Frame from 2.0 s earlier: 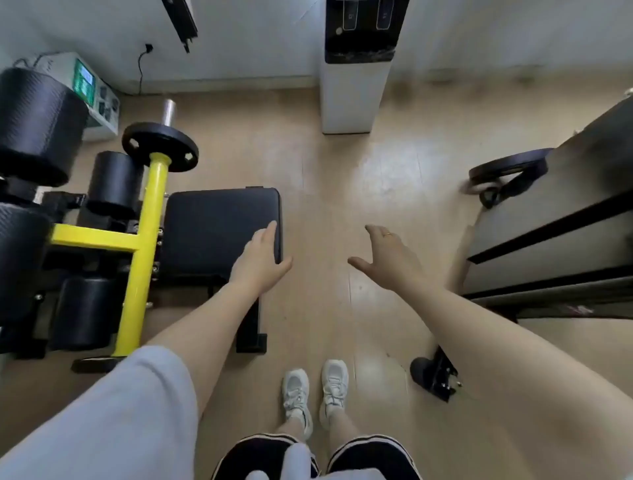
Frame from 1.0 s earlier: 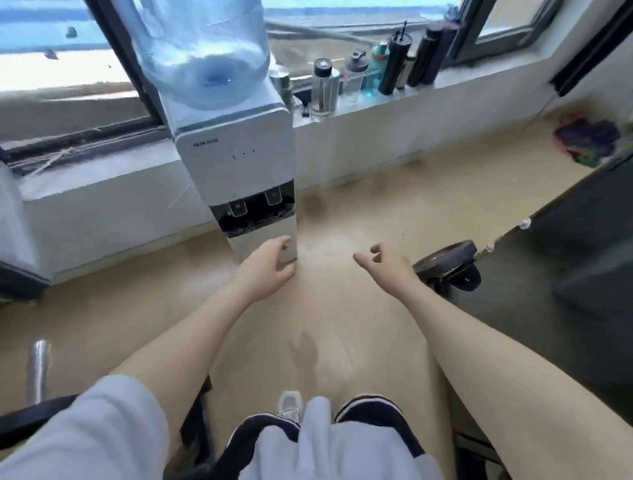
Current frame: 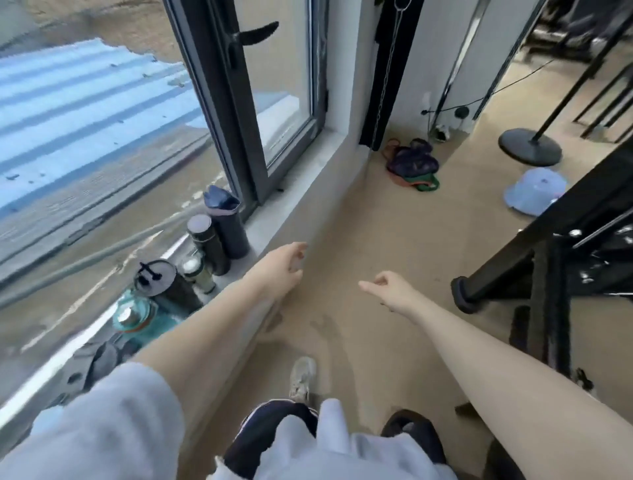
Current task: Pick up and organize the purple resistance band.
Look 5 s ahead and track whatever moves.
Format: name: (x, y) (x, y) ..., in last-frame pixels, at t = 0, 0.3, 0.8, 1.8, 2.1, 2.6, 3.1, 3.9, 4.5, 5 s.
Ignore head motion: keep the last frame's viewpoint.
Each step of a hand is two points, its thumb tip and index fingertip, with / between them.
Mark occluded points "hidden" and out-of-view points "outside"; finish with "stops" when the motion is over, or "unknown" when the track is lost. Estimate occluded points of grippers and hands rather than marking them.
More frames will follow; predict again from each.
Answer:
purple resistance band: (413, 161) (413, 161) (413, 161) (413, 161) (413, 161) (413, 161) (413, 161) (420, 155) (479, 73) (510, 23)
left hand: (301, 269)/(306, 244) (364, 168)/(371, 154) (460, 96)/(464, 90) (527, 42)/(527, 41) (520, 32)/(513, 35) (508, 82)/(494, 87) (469, 148)/(459, 153) (442, 165)/(435, 166) (492, 59)/(481, 59) outside
right hand: (356, 281)/(370, 283) (399, 171)/(409, 180) (495, 104)/(499, 120) (553, 48)/(559, 54) (529, 42)/(530, 53) (506, 76)/(506, 85) (462, 142)/(468, 142) (436, 157)/(432, 158) (481, 64)/(476, 67) outside

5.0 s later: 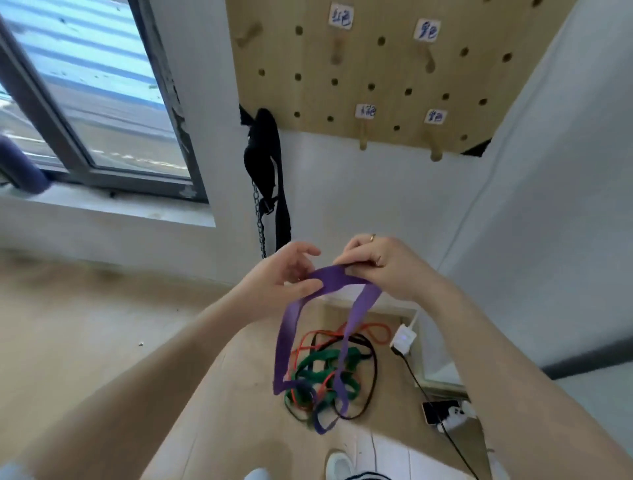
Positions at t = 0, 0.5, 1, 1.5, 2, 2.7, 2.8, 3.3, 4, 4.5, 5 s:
purple resistance band: (326, 322) (323, 271) (297, 291) (252, 304) (240, 309) (226, 291) (229, 292) (231, 308) (239, 293) (239, 271) (226, 242)
left hand: (318, 284)/(321, 263) (317, 203)/(309, 187) (297, 229)/(287, 196) (259, 244)/(257, 219) (198, 285)/(197, 267) (221, 338)/(218, 299) (209, 317)/(197, 281) (216, 259)/(195, 219) (246, 283)/(221, 229) (257, 278)/(235, 252) (232, 232)/(218, 225)
right hand: (348, 269)/(329, 265) (323, 221)/(319, 192) (300, 166)/(292, 134) (250, 197)/(270, 155) (299, 278)/(285, 265) (240, 239)/(240, 235) (239, 235)/(237, 239) (230, 246)/(231, 253) (240, 212)/(242, 218) (231, 171)/(234, 182) (223, 149)/(214, 145)

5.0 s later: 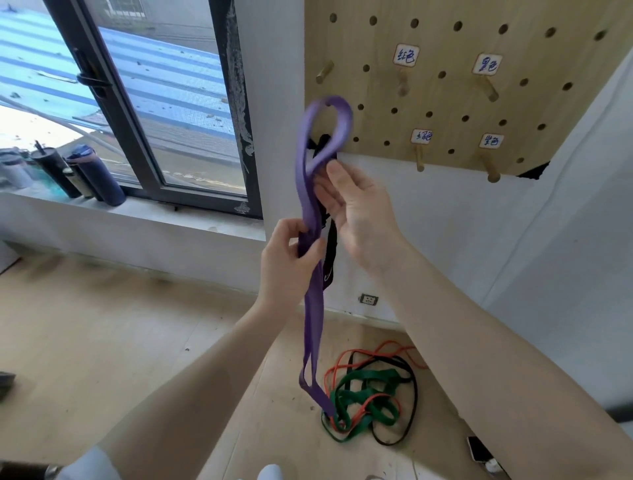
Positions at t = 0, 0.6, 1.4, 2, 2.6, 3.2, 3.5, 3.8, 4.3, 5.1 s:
purple resistance band: (313, 247) (314, 280) (304, 269) (322, 310) (359, 287) (323, 267) (327, 297) (341, 307) (338, 293) (331, 294)
left hand: (322, 237)/(312, 231) (286, 197)/(278, 196) (258, 245)/(261, 242) (335, 263)/(328, 236) (341, 199)/(335, 190) (281, 244)/(273, 239) (325, 248)/(329, 222) (337, 246)/(347, 232) (329, 244)/(332, 221) (336, 259)/(342, 232)
right hand: (329, 167)/(322, 163) (310, 274)/(308, 266) (332, 272)/(336, 265) (326, 247)/(330, 236) (363, 288)/(361, 275) (364, 242)/(366, 227) (338, 237)/(335, 218) (367, 268)/(355, 241) (365, 275)/(365, 250) (348, 230)/(361, 217)

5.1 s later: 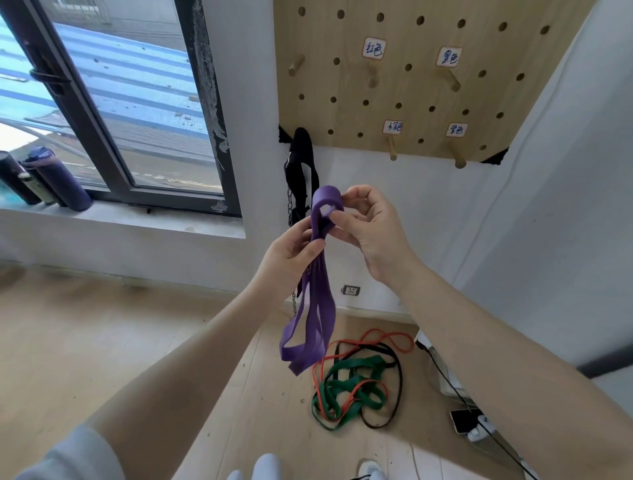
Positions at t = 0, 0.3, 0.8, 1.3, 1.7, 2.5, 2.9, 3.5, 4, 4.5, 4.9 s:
purple resistance band: (316, 277) (314, 273) (319, 285) (295, 262) (303, 299) (313, 283) (313, 281) (348, 259) (321, 268) (312, 276) (309, 281)
left hand: (319, 243)/(324, 217) (320, 253)/(308, 205) (327, 258)/(313, 238) (283, 218)/(276, 207) (261, 252)/(254, 245) (254, 234)/(245, 229) (275, 226)/(266, 218) (354, 226)/(347, 210) (320, 242)/(308, 215) (318, 228)/(322, 208) (308, 230)/(317, 216)
right hand: (329, 214)/(341, 201) (337, 199)/(345, 187) (327, 195)/(336, 183) (333, 330)/(327, 321) (393, 280)/(394, 285) (437, 320)/(428, 298) (417, 322)/(429, 324) (366, 194)/(377, 179) (324, 197)/(323, 178) (335, 214)/(341, 196) (320, 221)/(322, 197)

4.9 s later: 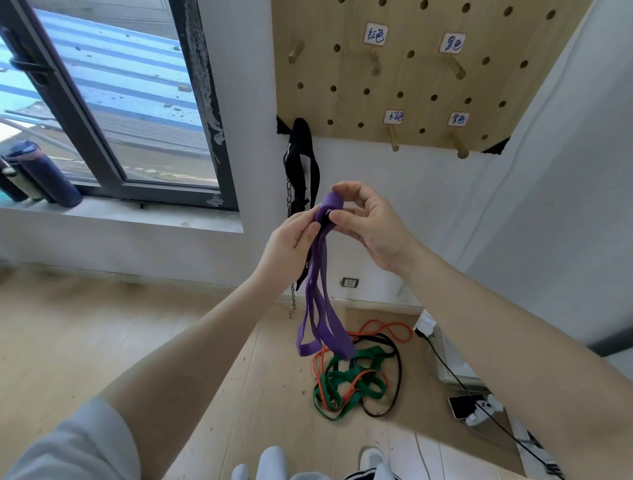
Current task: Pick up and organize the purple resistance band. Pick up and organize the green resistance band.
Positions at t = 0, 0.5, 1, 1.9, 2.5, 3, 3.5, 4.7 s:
purple resistance band: (319, 277) (270, 300) (216, 348) (264, 368) (266, 373) (455, 366) stops
green resistance band: (351, 380) (351, 380) (351, 380) (351, 380) (351, 380) (336, 364) (357, 333) (431, 293)
left hand: (315, 225)/(324, 210) (284, 274)/(279, 236) (219, 354)/(217, 343) (262, 341)/(259, 341) (275, 345)/(265, 335) (306, 364)/(312, 360) (355, 343)/(352, 312) (433, 247)/(425, 242)
right hand: (329, 215)/(331, 190) (284, 229)/(282, 214) (240, 298)/(241, 292) (272, 318)/(273, 314) (322, 363)/(332, 355) (326, 360)/(332, 350) (362, 322)/(360, 305) (438, 221)/(446, 222)

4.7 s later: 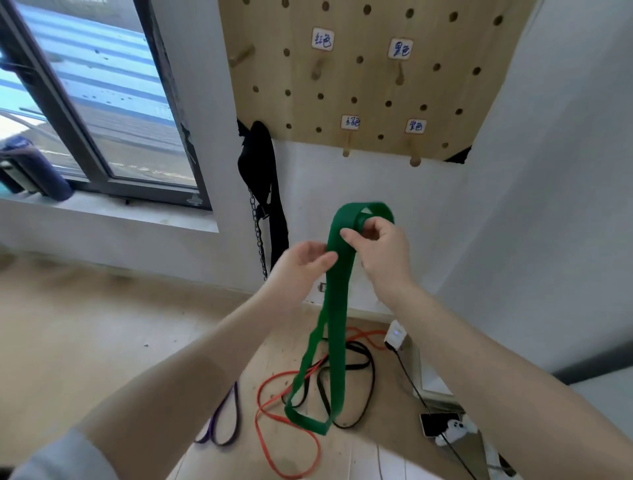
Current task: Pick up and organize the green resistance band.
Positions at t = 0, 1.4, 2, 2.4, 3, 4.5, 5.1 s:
green resistance band: (336, 302) (330, 283) (332, 315) (343, 305) (341, 270) (331, 275) (342, 273)
left hand: (335, 255)/(334, 249) (330, 301)/(336, 295) (321, 259)/(325, 256) (335, 263)/(331, 245) (359, 176)/(366, 158) (360, 190)/(350, 181) (283, 229)/(281, 230)
right hand: (341, 228)/(348, 229) (352, 203)/(352, 211) (355, 285)/(356, 278) (371, 244)/(362, 237) (359, 212)/(357, 197) (329, 280)/(326, 264) (347, 283)/(339, 254)

